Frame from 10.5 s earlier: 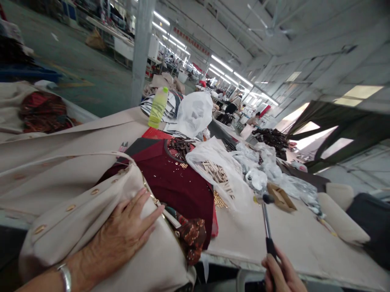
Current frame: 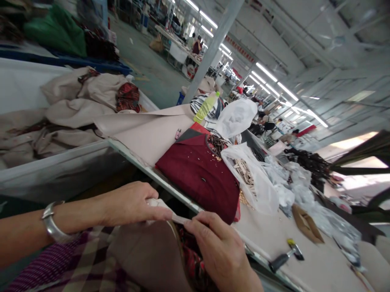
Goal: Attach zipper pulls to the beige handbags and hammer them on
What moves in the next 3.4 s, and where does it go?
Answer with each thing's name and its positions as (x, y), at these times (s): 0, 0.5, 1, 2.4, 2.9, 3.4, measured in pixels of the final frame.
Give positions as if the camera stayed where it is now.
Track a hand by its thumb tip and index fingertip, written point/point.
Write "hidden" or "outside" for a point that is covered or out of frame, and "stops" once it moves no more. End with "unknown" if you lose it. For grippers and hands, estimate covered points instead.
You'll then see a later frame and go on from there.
beige handbag with patterned lining: (155, 253) (155, 251) (156, 251) (158, 241) (166, 241) (188, 205)
beige leather zipper pull: (179, 219) (178, 220) (177, 217) (184, 221) (200, 246) hidden
left hand: (171, 212)/(148, 217) (165, 207)/(145, 214) (163, 210)/(148, 215) (158, 202)/(143, 209) (163, 214)/(144, 224) (200, 199)/(210, 187)
right hand: (197, 230)/(183, 227) (192, 238)/(180, 234) (197, 230)/(183, 229) (204, 230)/(192, 237) (184, 252)/(190, 226) (202, 192)/(207, 202)

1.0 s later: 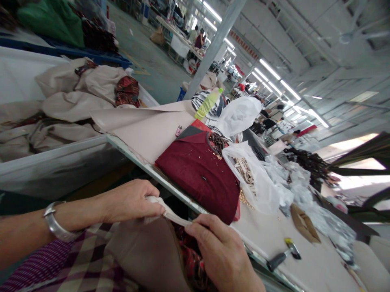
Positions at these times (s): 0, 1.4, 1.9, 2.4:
beige handbag with patterned lining: (155, 253) (158, 242) (165, 242) (188, 205)
beige leather zipper pull: (177, 218) (184, 222) (201, 248) hidden
left hand: (163, 210)/(148, 215) (158, 201)/(142, 208) (163, 215)/(143, 224) (202, 199)/(212, 187)
right hand: (198, 233)/(184, 231) (205, 232)/(192, 239) (184, 253)/(190, 227) (203, 192)/(207, 202)

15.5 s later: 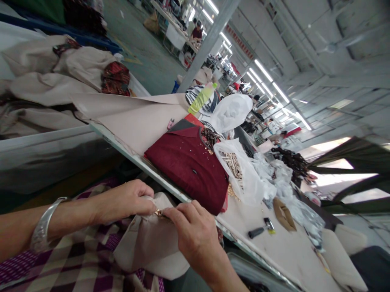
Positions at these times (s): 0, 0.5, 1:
beige handbag with patterned lining: (152, 242) (164, 236) (197, 192)
beige leather zipper pull: (165, 213) (183, 227) (221, 179)
left hand: (154, 210)/(144, 211) (153, 218)/(142, 217) unknown
right hand: (175, 216)/(164, 212) (171, 239)/(179, 225) (216, 184)/(218, 193)

